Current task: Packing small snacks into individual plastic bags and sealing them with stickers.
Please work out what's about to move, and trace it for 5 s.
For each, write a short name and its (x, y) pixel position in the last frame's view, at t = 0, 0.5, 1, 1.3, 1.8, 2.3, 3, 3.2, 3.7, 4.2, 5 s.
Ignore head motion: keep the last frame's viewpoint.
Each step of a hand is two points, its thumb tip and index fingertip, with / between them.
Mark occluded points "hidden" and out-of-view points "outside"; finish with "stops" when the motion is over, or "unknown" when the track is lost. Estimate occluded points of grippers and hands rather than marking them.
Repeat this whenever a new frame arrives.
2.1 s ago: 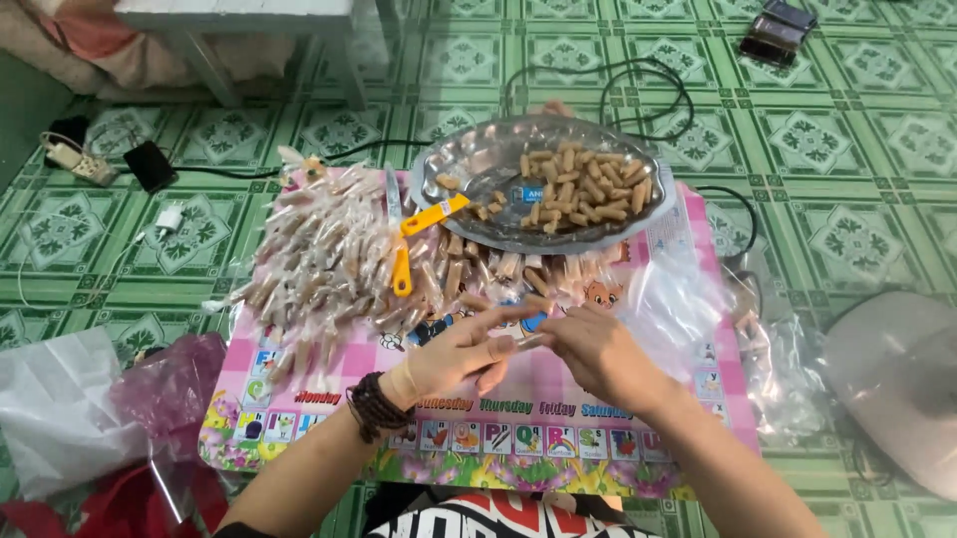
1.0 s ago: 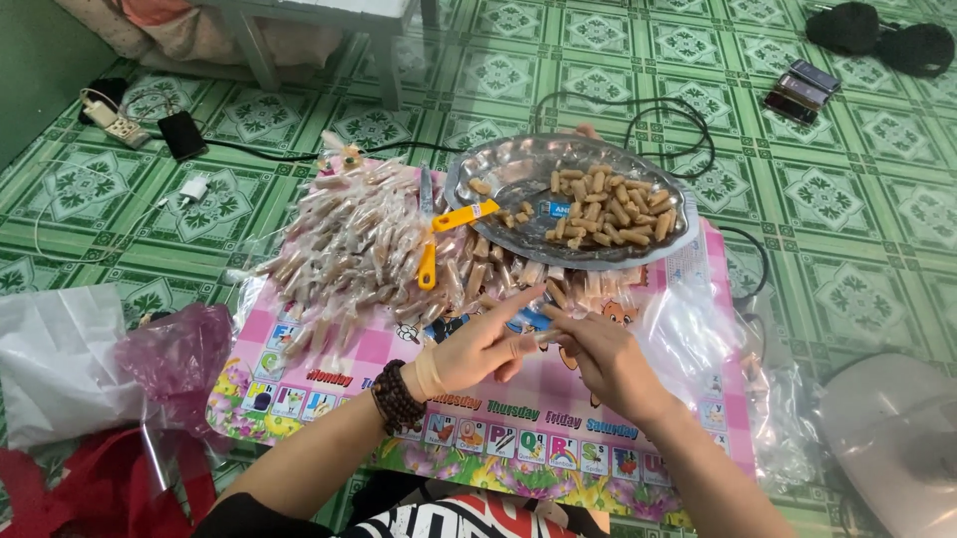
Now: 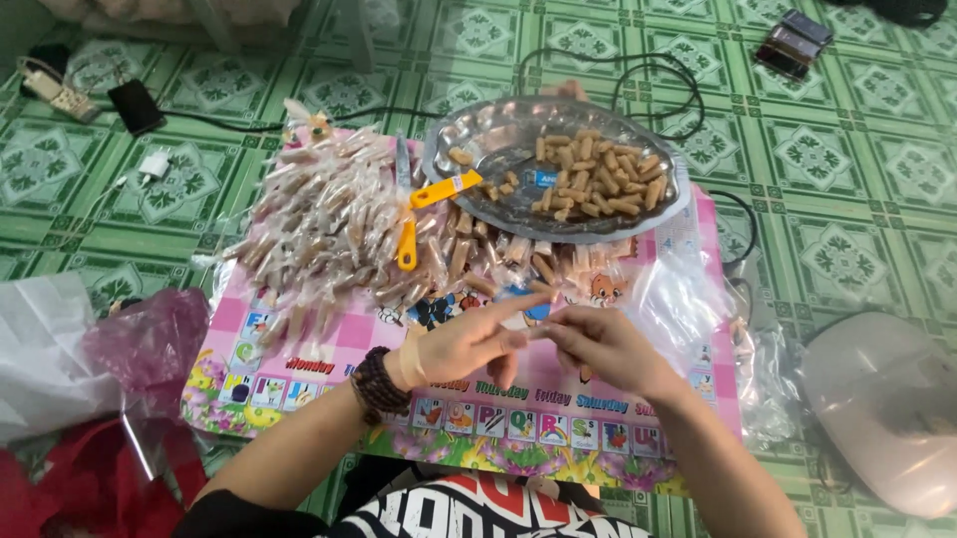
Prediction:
brown snack stick in clear wrapper: (535, 332) (537, 348) (528, 332) (528, 322) (530, 322) (537, 330) (451, 234) (344, 169) hidden hidden hidden
left hand: (525, 335)/(545, 297) (518, 334)/(513, 365) (518, 340)/(535, 306) (518, 325)/(528, 304) (517, 311)/(528, 322) (526, 328)/(555, 305) (459, 234)/(464, 224) (367, 172)/(349, 169) (492, 292)/(483, 287) (510, 336)/(520, 322) (511, 333)/(516, 324)
right hand: (554, 329)/(539, 342) (555, 365)/(524, 319) (547, 328)/(534, 339) (540, 316)/(530, 340) (547, 327)/(530, 310) (563, 322)/(531, 313) (555, 323)/(544, 294) (550, 318)/(537, 313) (546, 325)/(533, 320) (540, 350)/(536, 340) (546, 335)/(549, 336)

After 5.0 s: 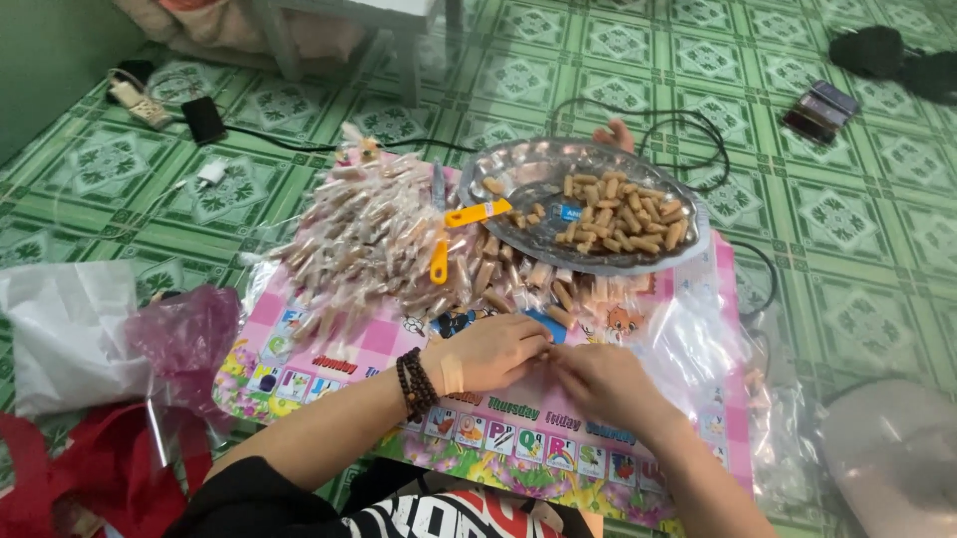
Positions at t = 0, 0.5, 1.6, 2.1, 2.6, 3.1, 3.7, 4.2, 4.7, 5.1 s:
brown snack stick: (499, 300) (499, 300) hidden hidden hidden hidden (519, 371) (525, 374) (549, 347) (546, 354)
small clear plastic wrapper sheet: hidden hidden (562, 340) (545, 345) (535, 357) (535, 357) (535, 375) (530, 377) (549, 356) (544, 363)
left hand: (532, 357)/(537, 349) (545, 366)/(546, 359) (526, 340)/(526, 327) (520, 307)/(526, 311) (530, 347)/(527, 341) (500, 313)/(509, 306) (528, 379)/(526, 359) (522, 379)/(521, 348) (533, 350)/(540, 337) (535, 360)/(533, 345)
right hand: (565, 363)/(568, 365) (652, 332)/(664, 339) (612, 321)/(631, 332) (585, 352)/(601, 354) (688, 320)/(696, 299) (648, 333)/(663, 310) (551, 368)/(548, 345) (544, 382)/(542, 367) (570, 361)/(567, 328) (562, 366)/(555, 341)

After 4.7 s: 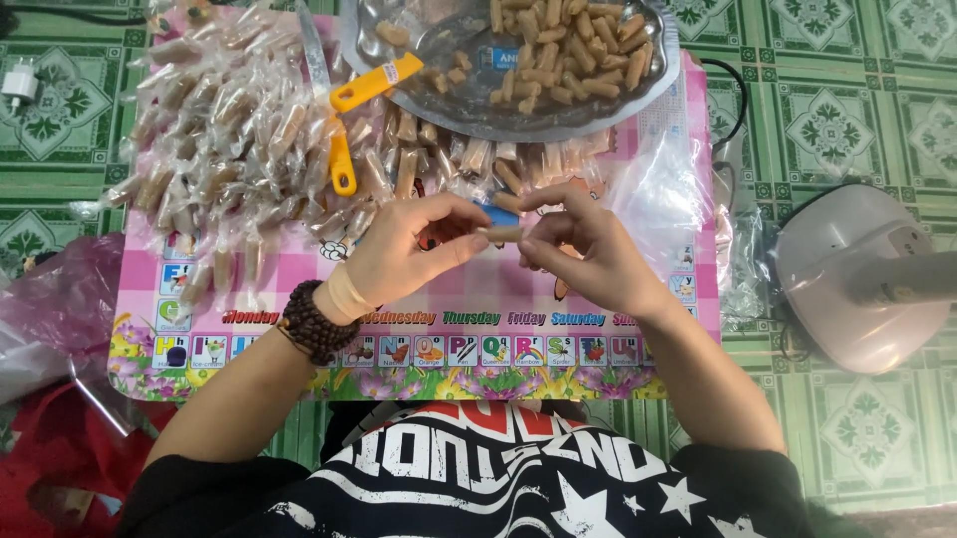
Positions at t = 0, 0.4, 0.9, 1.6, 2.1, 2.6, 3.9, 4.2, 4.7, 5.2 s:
brown snack stick: (501, 235) (499, 241) (499, 265) (491, 265) (496, 264) (490, 259) (501, 261) (498, 265) (495, 272) (492, 270)
small clear plastic wrapper sheet: (501, 250) (498, 255) (499, 275) (491, 279) (493, 277) (490, 275) (499, 272) (499, 275) stops
left hand: (481, 246)/(487, 227) (487, 252)/(483, 233) (487, 266)/(481, 245) (476, 266)/(480, 258) (475, 287)/(480, 267) (478, 292)/(478, 264) (481, 263)/(483, 255) (483, 276)/(481, 262) (481, 273)/(485, 267) (484, 267)/(487, 265)
right hand: (527, 250)/(519, 211) (518, 256)/(506, 228) (522, 268)/(502, 249) (508, 275)/(521, 268) (508, 295)/(499, 260) (504, 312)/(497, 252) (529, 274)/(516, 256) (527, 285)/(511, 252) (520, 296)/(497, 250) (506, 278)/(492, 235)

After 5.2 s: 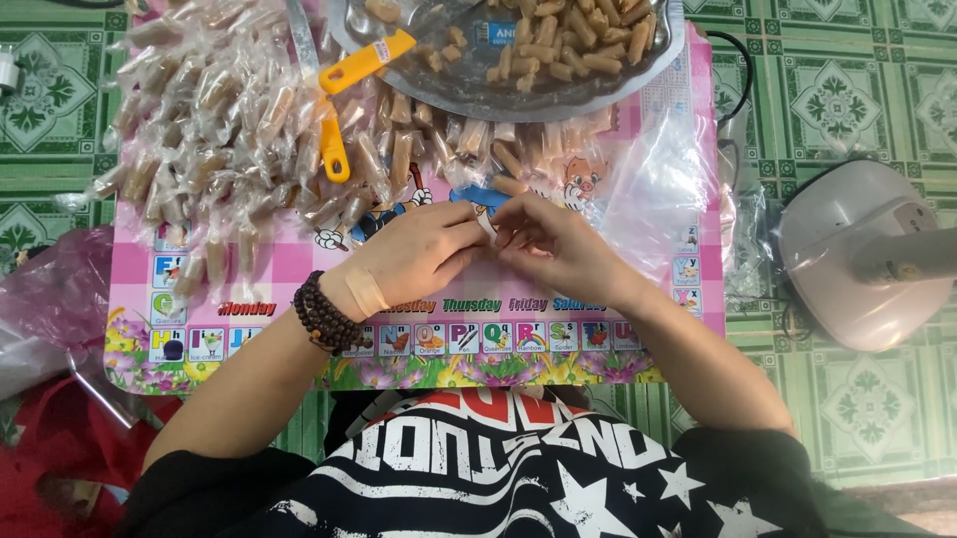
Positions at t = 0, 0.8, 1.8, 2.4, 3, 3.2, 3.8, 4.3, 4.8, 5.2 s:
brown snack stick: (487, 253) (487, 248) (490, 253) (493, 250) (493, 248) (492, 242) (489, 237) (487, 233) (482, 223) (487, 224)
small clear plastic wrapper sheet: (487, 260) (487, 255) (488, 257) (496, 253) (493, 249) (492, 243) (489, 237) (487, 233) (482, 223) (487, 224)
left hand: (478, 249)/(482, 247) (471, 255)/(480, 242) (479, 253)/(472, 249) (475, 248)/(474, 245) (474, 255)/(476, 245) (473, 255)/(480, 241) (477, 243)/(465, 235) (468, 232)/(469, 230) (461, 221)/(465, 219) (465, 218)/(474, 204)
right hand: (502, 260)/(487, 216) (504, 240)/(489, 212) (492, 260)/(494, 239) (553, 247)/(510, 238) (502, 259)/(491, 247) (505, 261)/(496, 251) (499, 238)/(501, 236) (493, 241)/(497, 234) (493, 233)/(492, 220) (496, 232)/(496, 220)

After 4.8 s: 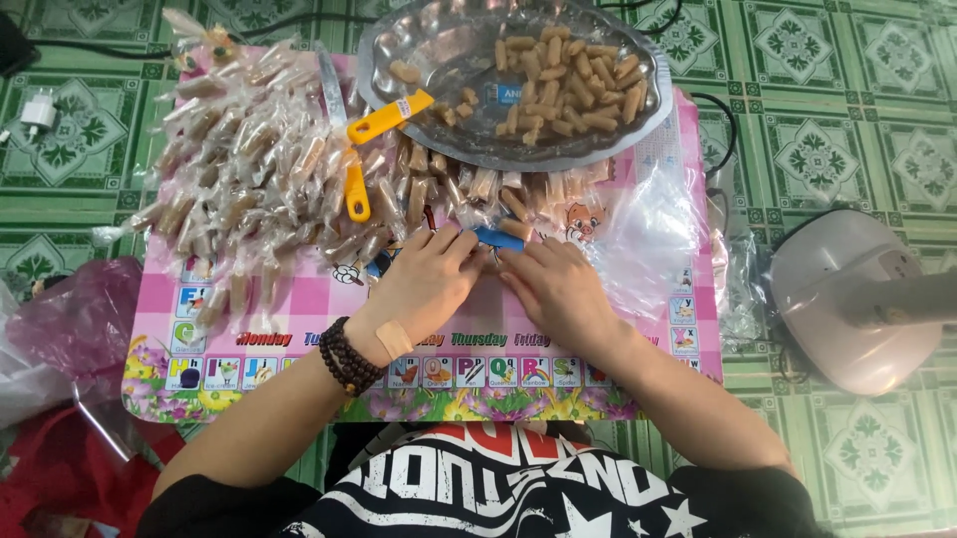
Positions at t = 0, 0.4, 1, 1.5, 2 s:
brown snack stick: (490, 262) (494, 262) (493, 262) (512, 237) (520, 232)
small clear plastic wrapper sheet: (490, 262) (494, 262) (493, 262) (504, 235) (510, 232)
left hand: (471, 259)/(475, 257) (474, 256)/(483, 244) (470, 266)/(480, 264) (482, 264)/(484, 201) (495, 245)/(527, 248)
right hand: (500, 270)/(499, 258) (502, 270)/(502, 259) (501, 271)/(495, 250) (525, 247)/(516, 228) (545, 246)/(511, 223)

